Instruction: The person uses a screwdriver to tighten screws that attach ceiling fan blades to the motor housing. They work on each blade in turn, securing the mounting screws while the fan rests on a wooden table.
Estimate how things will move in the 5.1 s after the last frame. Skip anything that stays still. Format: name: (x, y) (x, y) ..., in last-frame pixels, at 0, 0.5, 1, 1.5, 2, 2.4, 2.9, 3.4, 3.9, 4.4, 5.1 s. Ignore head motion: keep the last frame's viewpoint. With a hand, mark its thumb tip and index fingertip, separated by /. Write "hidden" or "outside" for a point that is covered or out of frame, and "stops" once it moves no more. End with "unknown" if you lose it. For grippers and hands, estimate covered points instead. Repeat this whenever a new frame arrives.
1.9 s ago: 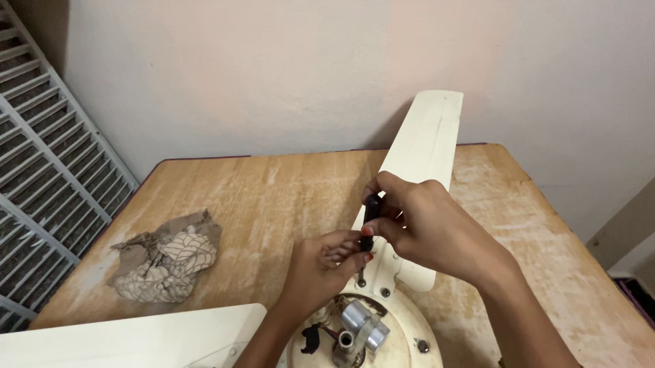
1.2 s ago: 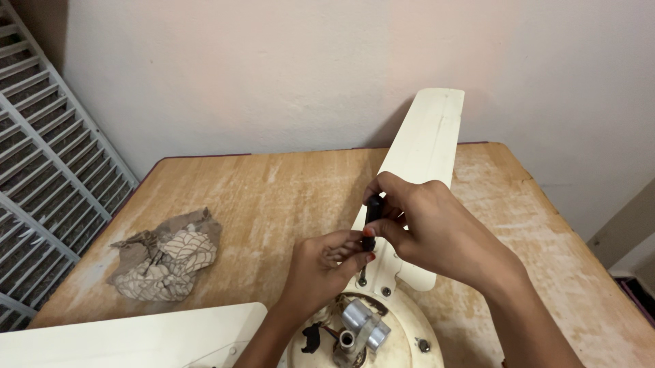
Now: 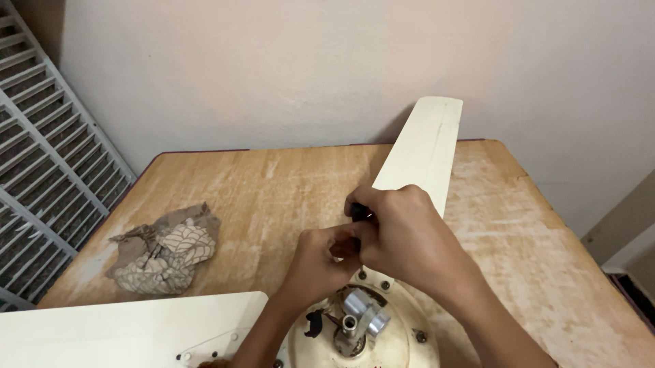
black-handled screwdriver: (359, 220) (364, 209) (352, 234) (341, 220) (352, 210) (361, 239) (359, 239) (365, 238) (398, 237) (402, 239) (397, 242)
left hand: (361, 255)/(369, 236) (354, 252)/(362, 244) (353, 254)/(366, 244) (349, 261)/(348, 261) (347, 257)/(355, 252) (362, 259)/(367, 257) (360, 260)/(359, 262) (365, 258)/(370, 254) (377, 265)/(386, 252) (381, 260)/(391, 256) (385, 264)/(397, 260)
right hand: (364, 228)/(358, 221) (360, 212)/(365, 210) (361, 223)/(328, 207) (350, 230)/(334, 211) (349, 220)/(354, 218) (368, 227)/(332, 216) (366, 237)/(355, 235) (366, 227)/(362, 219) (402, 225)/(396, 221) (409, 229)/(399, 221) (407, 229)/(399, 228)

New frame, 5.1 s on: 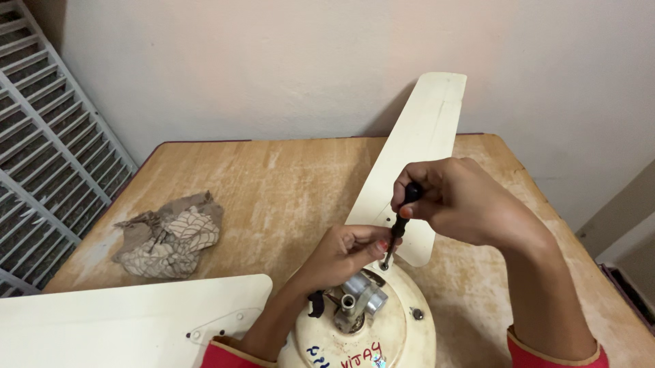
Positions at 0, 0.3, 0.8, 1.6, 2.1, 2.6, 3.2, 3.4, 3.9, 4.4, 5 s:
black-handled screwdriver: (399, 225) (396, 226) (392, 204) (389, 224) (385, 229) (389, 224) (390, 227) (392, 227) (392, 228) (391, 237) (386, 224)
left hand: (386, 247)/(398, 243) (389, 247)/(397, 242) (390, 249)/(396, 245) (391, 245)/(396, 245) (391, 253)/(394, 249) (391, 246)/(395, 249) (390, 246)/(396, 250) (389, 246)/(395, 251) (386, 246)/(381, 213) (391, 250)/(396, 248) (387, 247)/(393, 247)
right hand: (409, 212)/(402, 210) (402, 211)/(399, 212) (396, 222)/(387, 206) (394, 204)/(371, 203) (390, 219)/(376, 208) (397, 201)/(387, 191) (390, 202)/(373, 198) (401, 201)/(378, 201) (385, 168)/(361, 215) (393, 158)/(395, 203) (367, 176)/(368, 199)

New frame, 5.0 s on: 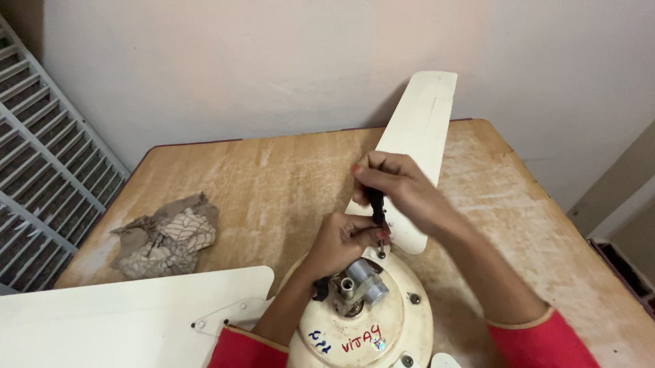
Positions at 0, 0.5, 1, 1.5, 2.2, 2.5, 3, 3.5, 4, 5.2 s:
black-handled screwdriver: (378, 212) (386, 213) (383, 189) (380, 214) (372, 186) (377, 212) (379, 209) (379, 182) (383, 224) (382, 223)
right hand: (355, 166)/(358, 187) (388, 191)/(375, 189) (377, 194)/(382, 185) (381, 194)/(369, 202) (368, 191)/(367, 186) (385, 198)/(357, 182) (385, 188)/(377, 176) (371, 188)/(380, 181) (364, 148)/(390, 198) (368, 151)/(380, 189)

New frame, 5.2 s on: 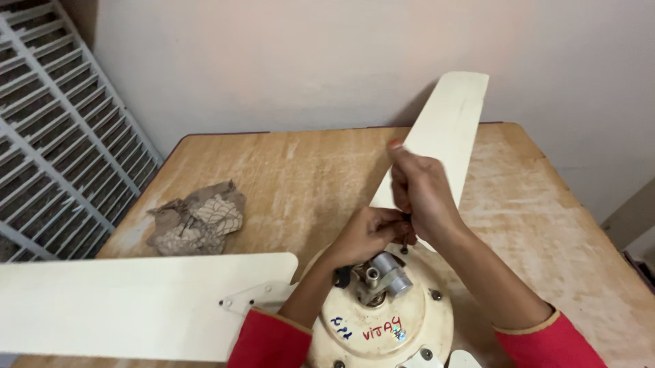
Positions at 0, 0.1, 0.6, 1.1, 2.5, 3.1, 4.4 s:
right hand: (398, 145)/(408, 182) (388, 147)/(398, 179) (421, 125)/(426, 172) (411, 132)/(417, 177) (413, 189)/(395, 180) (399, 189)/(404, 176) (428, 190)/(405, 178)

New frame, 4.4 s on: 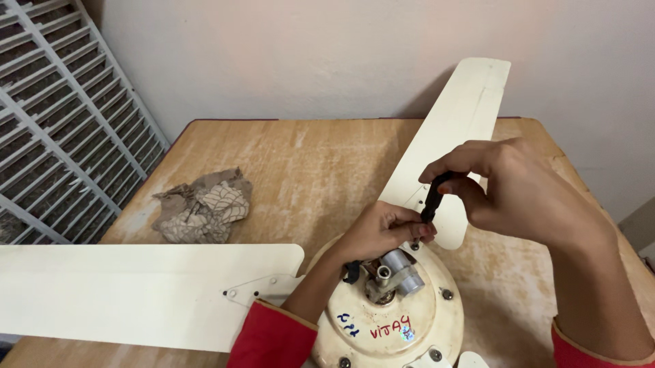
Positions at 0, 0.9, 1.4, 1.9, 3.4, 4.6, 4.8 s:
right hand: (448, 187)/(424, 172) (453, 199)/(421, 179) (440, 192)/(432, 181) (438, 187)/(441, 185) (405, 181)/(446, 179) (453, 187)/(441, 179) (454, 188)/(438, 179)

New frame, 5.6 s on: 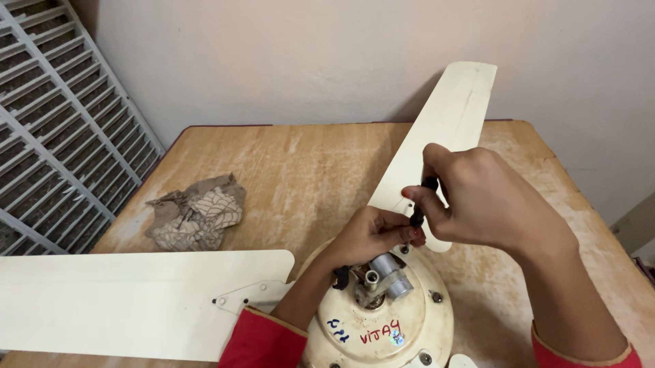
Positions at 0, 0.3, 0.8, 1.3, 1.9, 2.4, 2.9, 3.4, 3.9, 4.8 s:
left hand: (414, 233)/(419, 237) (414, 231)/(417, 238) (416, 231)/(419, 236) (414, 230)/(422, 225) stops
right hand: (411, 188)/(435, 185) (396, 191)/(434, 188) (453, 195)/(409, 174) (437, 191)/(422, 185) (395, 184)/(432, 187) (441, 182)/(410, 172) (449, 185)/(420, 172) (437, 184)/(416, 175) (395, 183)/(431, 183) (433, 189)/(416, 176)

